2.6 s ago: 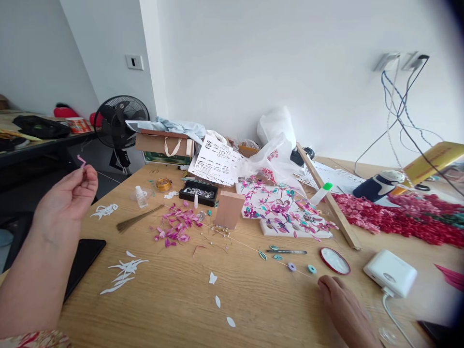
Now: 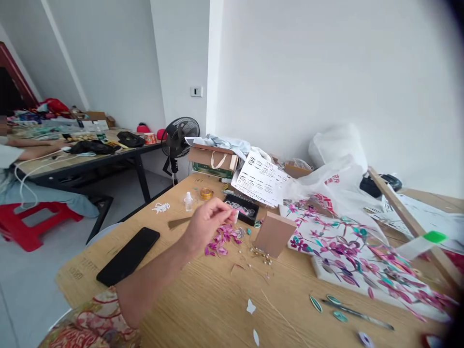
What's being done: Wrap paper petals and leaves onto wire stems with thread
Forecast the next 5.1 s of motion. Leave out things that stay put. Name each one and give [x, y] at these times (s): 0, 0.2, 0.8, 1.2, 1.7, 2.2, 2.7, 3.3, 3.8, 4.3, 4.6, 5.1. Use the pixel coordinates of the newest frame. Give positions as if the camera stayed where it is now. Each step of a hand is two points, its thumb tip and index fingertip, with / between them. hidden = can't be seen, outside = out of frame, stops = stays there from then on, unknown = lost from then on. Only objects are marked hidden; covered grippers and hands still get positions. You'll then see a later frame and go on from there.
pink petal on wire stem: [236, 215] [267, 234] [267, 241] [267, 242] [278, 246] [285, 246] [291, 246] [278, 248] [266, 244] [267, 256] [282, 289] [269, 266]
long pale pink thread: [274, 307] [275, 307] [277, 306] [278, 305] [269, 254] [270, 246] [259, 239] [267, 254] [257, 251] [263, 264] [276, 269] [267, 272]
left hand: [234, 212]/[232, 214] [259, 230]/[254, 235] [262, 239]/[259, 243] [262, 239]/[259, 243] [269, 245]/[269, 248] [259, 246]/[266, 248] [241, 231]/[246, 232] [266, 248]/[269, 249] [256, 243]/[259, 247] [260, 252]/[259, 258] [274, 281]/[273, 281] [261, 259]/[262, 266]

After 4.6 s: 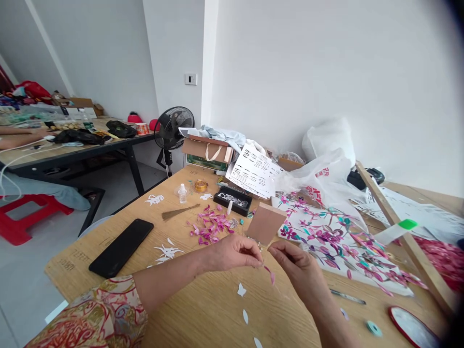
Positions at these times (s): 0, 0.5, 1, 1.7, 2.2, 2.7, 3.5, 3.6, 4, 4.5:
pink petal on wire stem: [271, 274] [260, 253] [263, 246] [264, 248] [275, 276] [265, 259] [270, 272] [275, 274] [265, 252] [273, 273]
long pale pink thread: [266, 255] [258, 259] [253, 256] [256, 256] [269, 255] [260, 264] [271, 261] [270, 257] [256, 262] [266, 262]
left hand: [263, 266]/[263, 267] [252, 247]/[253, 253] [255, 245]/[254, 246] [257, 247]/[255, 249] [267, 271]/[266, 273] [258, 255]/[261, 261] [264, 265]/[263, 269] [267, 266]/[264, 269] [257, 251]/[256, 253] [266, 267]/[260, 267]
right hand: [269, 252]/[270, 259] [260, 270]/[258, 274] [250, 268]/[250, 277] [257, 261]/[254, 270] [277, 250]/[274, 256] [265, 274]/[261, 282] [278, 262]/[274, 268] [278, 253]/[276, 261] [255, 276]/[252, 285] [269, 257]/[269, 268]

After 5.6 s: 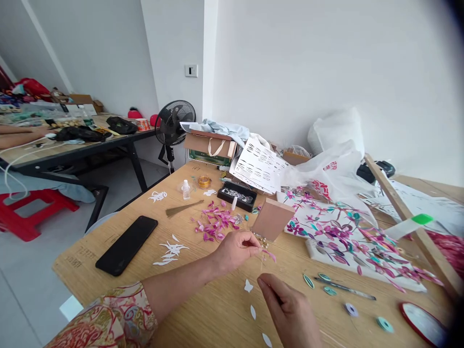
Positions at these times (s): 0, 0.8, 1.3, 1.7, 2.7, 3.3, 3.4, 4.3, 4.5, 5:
pink petal on wire stem: [270, 254] [274, 262] [281, 262] [273, 265] [283, 268] [284, 281] [282, 272] [277, 259] [274, 264] [275, 258]
long pale pink thread: [261, 266] [262, 267] [270, 263] [271, 266] [274, 260] [280, 260] [274, 259] [265, 260] [264, 267] [267, 259]
left hand: [262, 250]/[261, 253] [264, 256]/[264, 259] [275, 259]/[270, 259] [270, 263]/[271, 270] [273, 260]/[271, 262] [275, 272]/[275, 277] [274, 265]/[272, 267] [265, 253]/[265, 255] [266, 257]/[267, 263] [271, 256]/[266, 257]
right hand: [262, 283]/[260, 294] [263, 282]/[259, 291] [267, 259]/[267, 270] [276, 269]/[275, 283] [279, 255]/[276, 266] [285, 254]/[282, 263] [277, 253]/[277, 265] [264, 265]/[264, 277] [267, 276]/[265, 288] [268, 258]/[267, 270]

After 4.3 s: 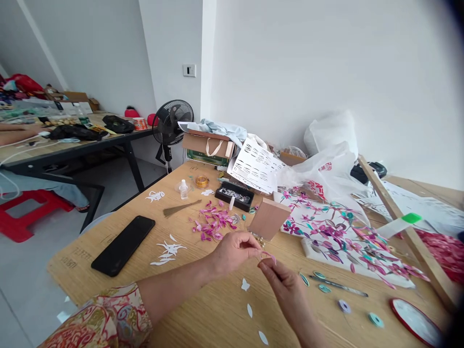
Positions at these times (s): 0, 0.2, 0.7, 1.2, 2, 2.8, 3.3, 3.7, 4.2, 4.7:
pink petal on wire stem: [272, 257] [269, 262] [271, 256] [259, 240] [264, 243] [262, 247] [265, 275] [265, 249] [274, 266] [273, 275]
long pale pink thread: [260, 259] [260, 266] [263, 257] [261, 259] [255, 244] [253, 247] [264, 260] [254, 256] [265, 257] [270, 264]
left hand: [261, 252]/[261, 254] [262, 256]/[263, 261] [266, 254]/[261, 256] [259, 237]/[254, 240] [255, 242]/[254, 245] [251, 244]/[253, 247] [261, 266]/[260, 271] [256, 247]/[256, 249] [265, 259]/[264, 260] [266, 267]/[266, 271]
right hand: [260, 264]/[260, 276] [262, 274]/[261, 286] [263, 257]/[263, 268] [277, 264]/[277, 252] [256, 244]/[256, 247] [254, 248]/[253, 252] [269, 257]/[269, 265] [252, 269]/[249, 277] [270, 255]/[268, 263] [279, 266]/[275, 272]

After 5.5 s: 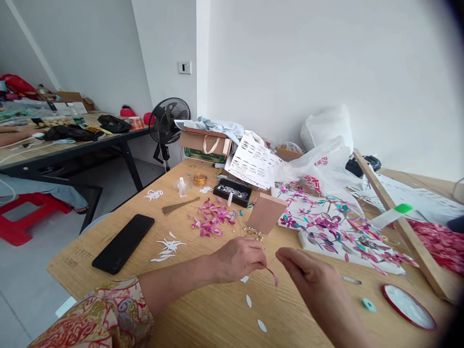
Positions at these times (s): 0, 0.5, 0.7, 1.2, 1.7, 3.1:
pink petal on wire stem: [274, 276] [269, 251] [273, 270] [270, 252] [275, 256] [243, 213]
long pale pink thread: [272, 260] [257, 257] [269, 260] [257, 259] [266, 254] [275, 250]
left hand: [267, 266]/[267, 272] [259, 246]/[261, 252] [265, 261]/[264, 266] [259, 246]/[262, 252] [266, 252]/[266, 255] [236, 212]/[236, 211]
right hand: [278, 256]/[275, 262] [255, 270]/[254, 280] [275, 258]/[272, 267] [254, 268]/[253, 279] [270, 253]/[266, 262] [300, 280]/[297, 289]

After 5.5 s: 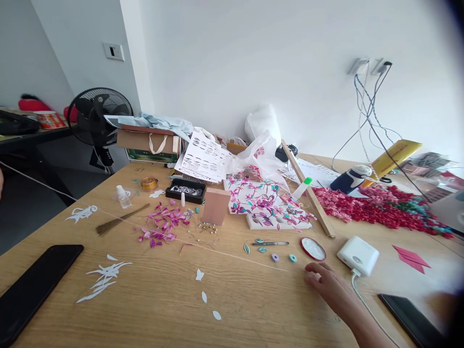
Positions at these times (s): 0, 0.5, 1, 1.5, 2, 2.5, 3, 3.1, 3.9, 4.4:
pink petal on wire stem: hidden hidden [181, 216] [194, 228] [203, 215] [210, 220] [216, 228] [216, 230] [214, 231] [207, 230]
long pale pink thread: hidden hidden [211, 280] [182, 244] [194, 220] [203, 221] [209, 230] [209, 232] [207, 233] [200, 235]
right hand: [309, 275]/[305, 273] [316, 271]/[310, 267] [228, 267]/[224, 249] [184, 243]/[184, 232] [195, 219]/[197, 220] [207, 220]/[207, 223] [213, 230]/[212, 236] [214, 231]/[212, 237] [212, 233]/[211, 239] [200, 240]/[198, 247]

